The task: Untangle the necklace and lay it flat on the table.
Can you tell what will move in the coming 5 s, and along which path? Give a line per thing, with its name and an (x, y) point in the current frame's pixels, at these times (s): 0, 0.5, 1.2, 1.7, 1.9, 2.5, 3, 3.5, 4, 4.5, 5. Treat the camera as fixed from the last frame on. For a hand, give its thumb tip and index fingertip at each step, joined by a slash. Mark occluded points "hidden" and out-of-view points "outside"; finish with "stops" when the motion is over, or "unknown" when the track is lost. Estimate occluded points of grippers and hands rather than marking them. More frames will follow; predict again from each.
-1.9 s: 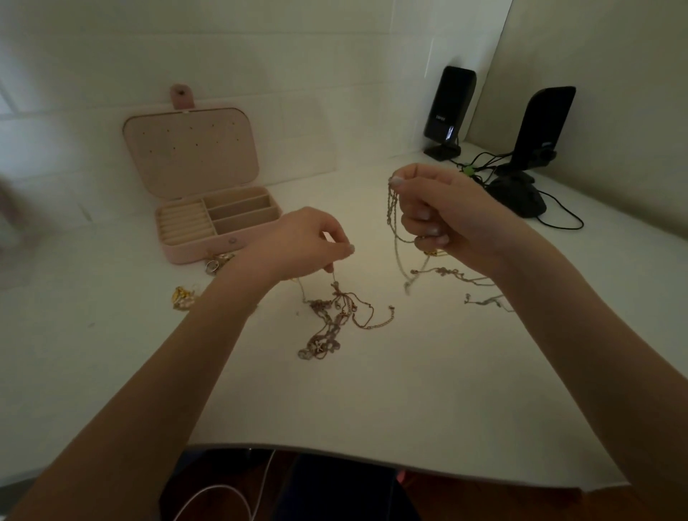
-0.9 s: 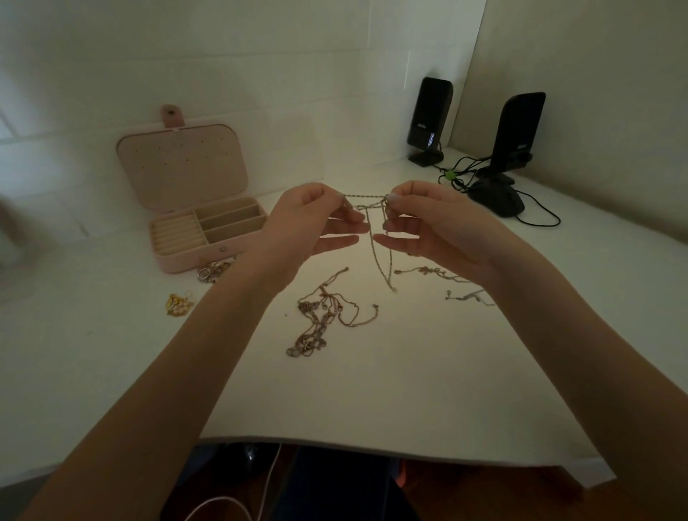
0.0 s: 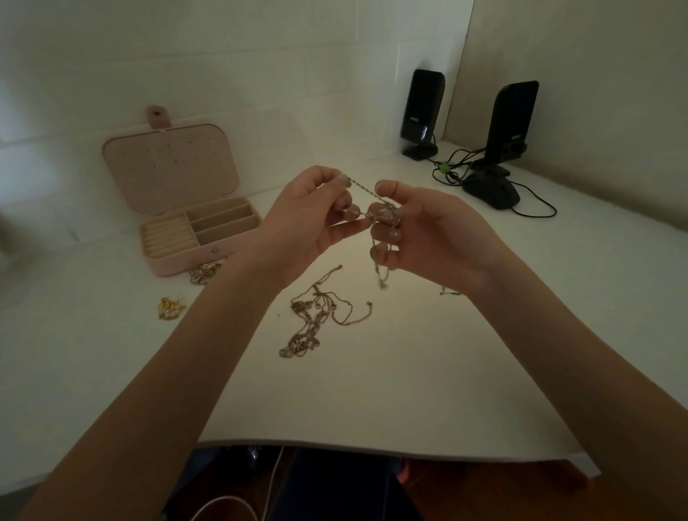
twisted silver chain necklace: (378, 220) (335, 242) (335, 252) (332, 176) (328, 181) (442, 249) (496, 320) (489, 324) (482, 323) (472, 322) (479, 319)
fine necklace with small pendant: (450, 292) (450, 292) (450, 292) (450, 292) (450, 292) (450, 292) (450, 292) (450, 292) (454, 284) (457, 285) (464, 281)
left hand: (347, 179)/(352, 184) (322, 171)/(321, 177) (330, 164)/(349, 168) (272, 141)/(283, 142) (258, 137)/(273, 146) (377, 196)/(386, 183) (440, 276)/(442, 274) (431, 308)/(420, 294) (463, 319)/(457, 277) (450, 329)/(448, 284) (438, 312)/(424, 284)
right hand: (390, 218)/(377, 195) (381, 218)/(370, 214) (331, 224)/(327, 224) (372, 216)/(358, 226) (385, 224)/(374, 228) (484, 308)/(470, 301) (529, 330)/(529, 325) (530, 301)/(518, 294) (487, 309)/(468, 273) (488, 294)/(473, 259) (519, 288)/(506, 269)

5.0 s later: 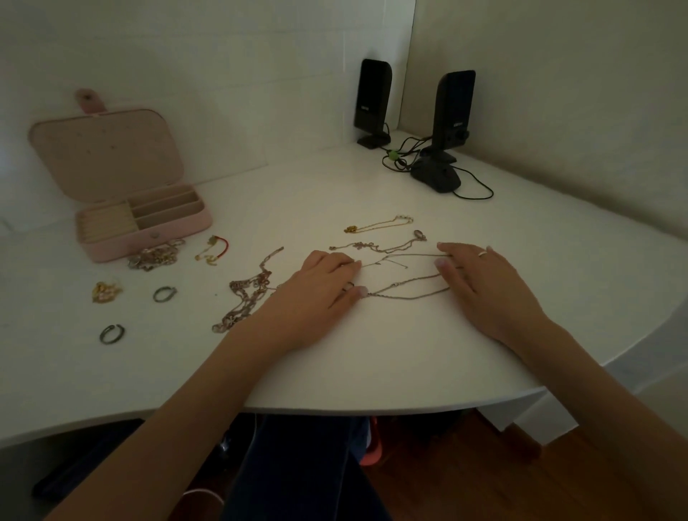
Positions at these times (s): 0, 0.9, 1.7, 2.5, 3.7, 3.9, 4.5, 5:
necklace with square pendant: (243, 298) (243, 298) (243, 298) (243, 298) (236, 305) (234, 303) (210, 240) (240, 213)
thin necklace with small charms: (262, 279) (262, 279) (262, 279) (261, 260) (251, 295) (249, 302) (262, 282) (262, 282)
fine necklace with small pendant: (398, 257) (395, 257) (385, 262) stops
left hand: (367, 284)/(361, 261) (385, 268)/(369, 283) (253, 267)/(263, 263) (261, 284)/(267, 277) (244, 281)/(236, 276) (240, 277)/(235, 276) (233, 252)/(244, 256) (232, 254)/(248, 260)
right hand: (442, 260)/(437, 245) (423, 272)/(407, 252) (283, 288)/(287, 267) (274, 208)/(273, 218) (242, 280)/(244, 269) (237, 288)/(240, 275) (256, 181)/(252, 196) (330, 132)/(323, 141)

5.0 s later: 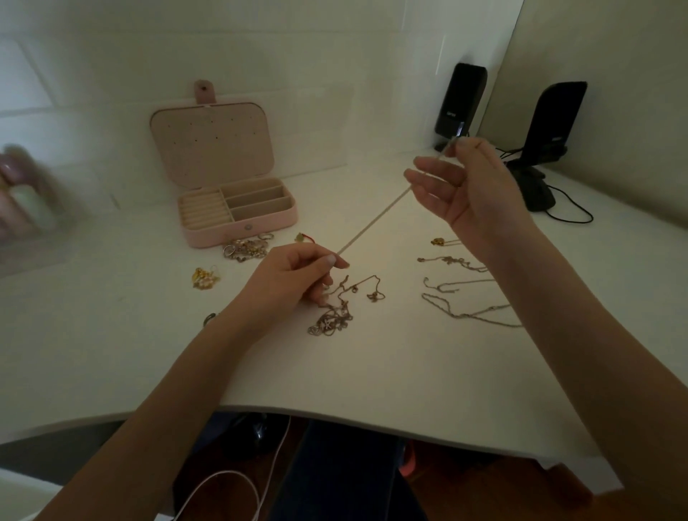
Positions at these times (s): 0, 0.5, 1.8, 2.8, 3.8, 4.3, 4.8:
necklace with square pendant: (374, 221) (375, 235) (574, 359) (491, 349) stops
thin necklace with small charms: (354, 288) (354, 288) (354, 288) (354, 288) (331, 303) (347, 289) (341, 285)
silver necklace with round pendant: (329, 322) (329, 322) (329, 322) (329, 322) (329, 322) (328, 307) (326, 303)
left hand: (331, 257)/(347, 265) (293, 214)/(296, 234) (499, 340)/(510, 337) (321, 291)/(330, 284) (316, 286)/(327, 282) (339, 282)/(337, 277) (304, 227)/(311, 230)
right hand: (454, 141)/(447, 150) (442, 184)/(435, 195) (575, 339)/(600, 348) (392, 304)/(393, 291) (330, 301)/(337, 301) (337, 259)/(341, 270) (343, 271)/(344, 265)

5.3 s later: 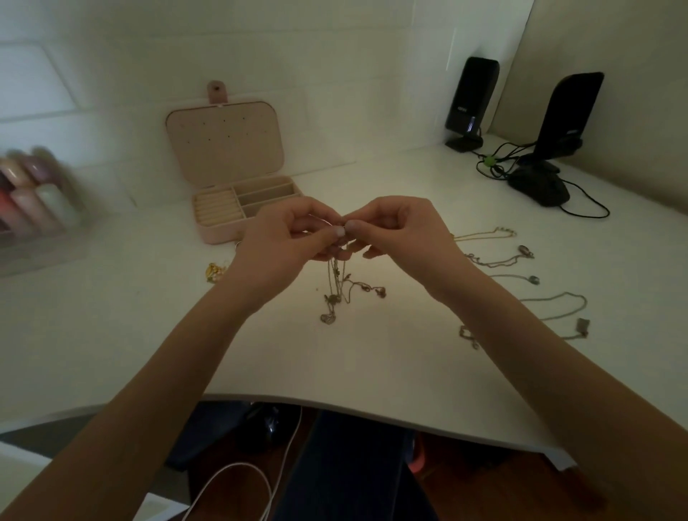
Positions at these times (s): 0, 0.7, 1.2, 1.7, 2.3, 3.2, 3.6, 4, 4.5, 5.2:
thin necklace with small charms: (346, 274) (367, 244) (381, 227) (406, 226) (393, 237) (369, 223) (368, 228) (372, 239) (374, 242) (372, 256)
silver necklace with round pendant: (331, 301) (344, 298) (327, 318) (328, 307) stops
left hand: (341, 229)/(342, 224) (352, 278)/(361, 271) (340, 275)/(343, 291) (334, 286)/(327, 288) (392, 194)/(390, 201) (330, 178)/(333, 195) (344, 203)/(351, 217) (365, 187)/(371, 193) (372, 208)/(369, 216) (365, 219)/(375, 213)
right hand: (349, 226)/(344, 225) (389, 191)/(391, 177) (431, 151)/(431, 138) (483, 143)/(488, 129) (417, 151)/(426, 136) (394, 159)/(395, 145) (388, 170)/(394, 143) (377, 193)/(381, 158) (370, 191)/(379, 153) (374, 209)/(372, 176)

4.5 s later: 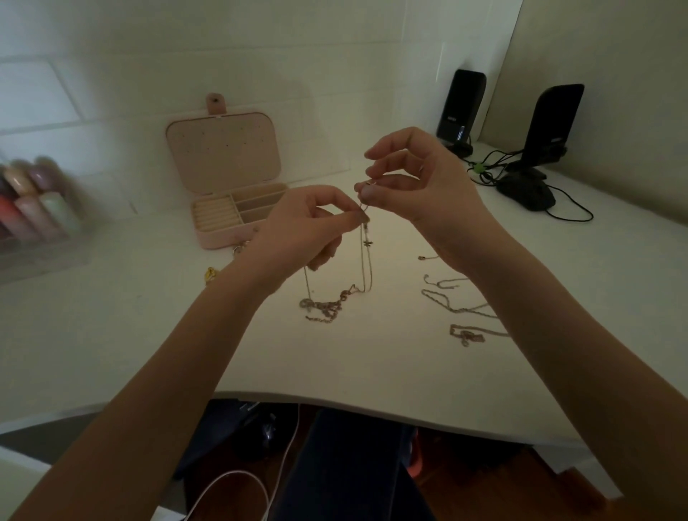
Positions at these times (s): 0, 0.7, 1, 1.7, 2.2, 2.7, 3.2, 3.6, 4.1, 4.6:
thin necklace with small charms: (367, 244) (365, 258) (362, 262) (352, 267) (346, 264) (344, 256) (363, 269) (370, 259) (373, 265) (387, 205)
left hand: (364, 212)/(362, 220) (357, 222)/(367, 217) (366, 244)/(379, 239) (350, 247)/(352, 264) (363, 247)/(354, 255) (324, 235)/(333, 252) (347, 252)/(355, 263) (348, 273)/(347, 275) (399, 241)/(402, 229) (328, 183)/(328, 207)
right hand: (362, 196)/(370, 160) (366, 213)/(363, 182) (366, 209)/(363, 189) (372, 217)/(364, 201) (380, 221)/(362, 210) (358, 240)/(354, 252) (368, 218)/(363, 235) (384, 187)/(375, 203) (353, 186)/(343, 197) (416, 203)/(406, 201)

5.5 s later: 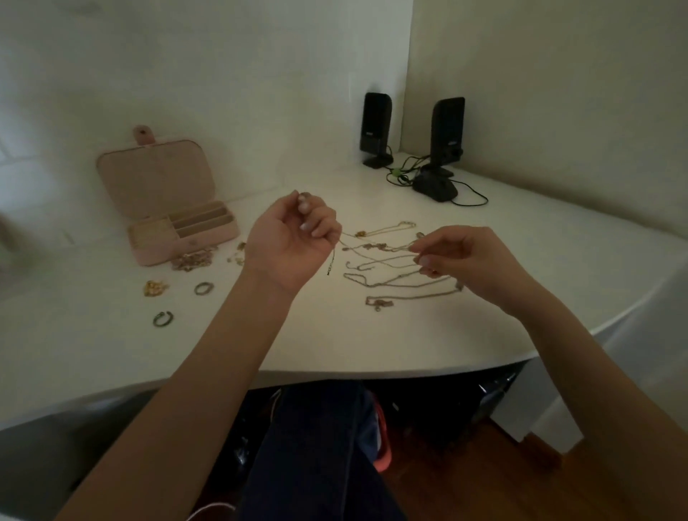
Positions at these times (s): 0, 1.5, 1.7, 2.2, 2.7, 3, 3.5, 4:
thin necklace with small charms: (371, 252) (384, 332) stops
silver necklace with round pendant: (243, 293) (243, 293) (245, 288) (241, 258) (252, 255) (258, 261) (237, 240) (251, 226)
left hand: (308, 194)/(302, 202) (244, 293)/(243, 281) (250, 294)/(246, 286) (242, 282)/(241, 273) (237, 276)/(245, 268) (221, 259)/(228, 255) (178, 246)/(184, 252) (196, 250)/(215, 247)
right hand: (420, 262)/(411, 249) (262, 291)/(255, 275) (258, 290)/(255, 282) (260, 238)/(264, 238) (279, 198)/(276, 195) (280, 203)/(281, 207) (275, 254)/(275, 258) (307, 199)/(309, 210)

